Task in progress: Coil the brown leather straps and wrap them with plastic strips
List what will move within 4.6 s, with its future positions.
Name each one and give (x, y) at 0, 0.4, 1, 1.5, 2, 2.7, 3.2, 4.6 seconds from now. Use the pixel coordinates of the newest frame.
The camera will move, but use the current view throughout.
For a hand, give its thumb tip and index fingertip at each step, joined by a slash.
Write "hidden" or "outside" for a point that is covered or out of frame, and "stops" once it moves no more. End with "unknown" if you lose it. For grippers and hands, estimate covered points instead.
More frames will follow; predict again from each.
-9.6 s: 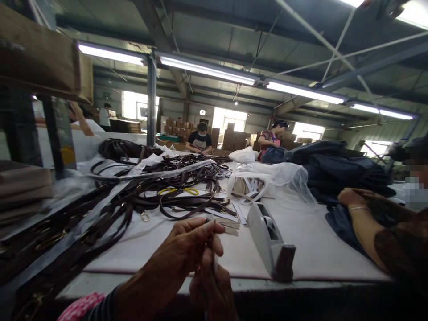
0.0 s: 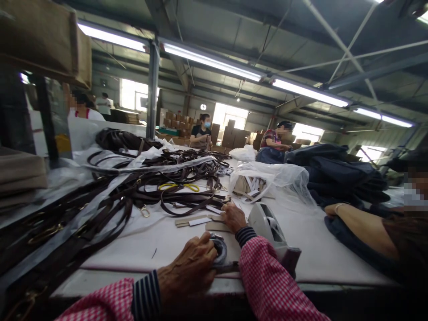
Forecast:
brown leather strap in plastic sleeve with metal clasp: (217, 251) (195, 228) (194, 216) (209, 225) (212, 231) (218, 249) (219, 252) (213, 243)
beige and white wrapping strip: hidden hidden (226, 197) (221, 236) (227, 258) (217, 261) hidden hidden
left hand: (210, 270)/(214, 264) (194, 234)/(187, 244) (192, 209)/(197, 215) (211, 219)/(209, 233) (217, 224)/(211, 237) (216, 260)/(217, 266) (218, 252)/(224, 239) (216, 260)/(219, 261)
right hand: (220, 213)/(221, 212) (218, 217)/(220, 212) (228, 203)/(228, 210) (222, 237)/(225, 249) (232, 258)/(226, 242) (223, 268)/(219, 274) (217, 261)/(216, 256) (215, 257)/(214, 257)

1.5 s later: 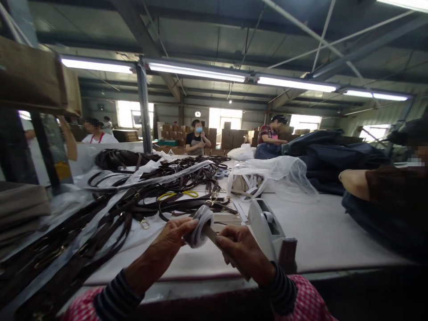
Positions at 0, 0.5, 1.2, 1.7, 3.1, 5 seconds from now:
brown leather strap in plastic sleeve with metal clasp: (199, 226) (204, 232) (215, 249) (214, 252) (210, 245) (214, 251)
beige and white wrapping strip: (213, 235) (220, 256) (215, 262) hidden hidden (211, 262)
left hand: (200, 221)/(200, 235) (207, 225)/(204, 238) (214, 261)/(216, 267) (214, 252)/(219, 239) (213, 261)/(217, 261) (210, 265)/(210, 263)
right hand: (212, 236)/(218, 247) (226, 255)/(218, 241) (221, 268)/(217, 273) (213, 261)/(212, 257) (212, 258)/(211, 258) (224, 295)/(212, 256)

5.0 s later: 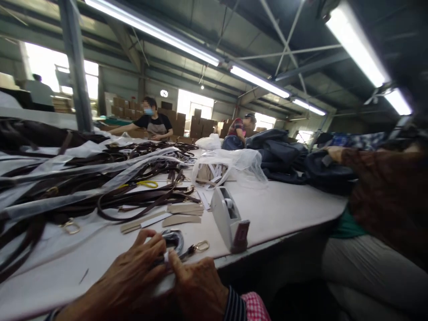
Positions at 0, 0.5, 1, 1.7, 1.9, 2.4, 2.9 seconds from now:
brown leather strap in plastic sleeve with metal clasp: (173, 243) (170, 238) (174, 233) (183, 223) (186, 228) (185, 229) (182, 240)
beige and white wrapping strip: (168, 256) (168, 251) (173, 242) (183, 227) (187, 233) stops
small piece of clear tape: hidden hidden (243, 217) (248, 250) (220, 249) (189, 238) hidden
right hand: (180, 285)/(170, 249) (246, 214)/(247, 220) (244, 217)/(245, 222) (243, 246)/(251, 258) (221, 249)/(227, 263) (189, 235)/(197, 253) (190, 236)/(184, 254)

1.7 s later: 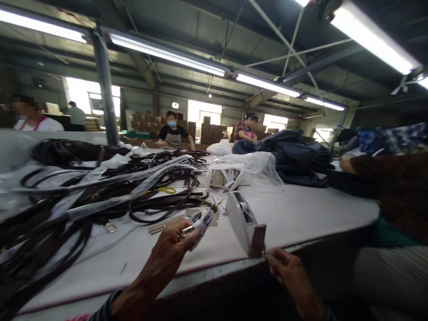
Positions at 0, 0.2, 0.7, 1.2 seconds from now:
brown leather strap in plastic sleeve with metal clasp: (201, 224) (204, 229) (202, 230) (201, 240)
beige and white wrapping strip: (201, 227) (205, 234) stops
small piece of clear tape: (263, 253) (236, 249) (207, 239) hidden
left hand: (202, 227)/(199, 239) (209, 234)/(204, 243) (204, 242)/(203, 245) (204, 231)/(199, 248)
right hand: (259, 248)/(268, 261) (237, 249)/(243, 263) (207, 236)/(215, 253) (208, 236)/(203, 253)

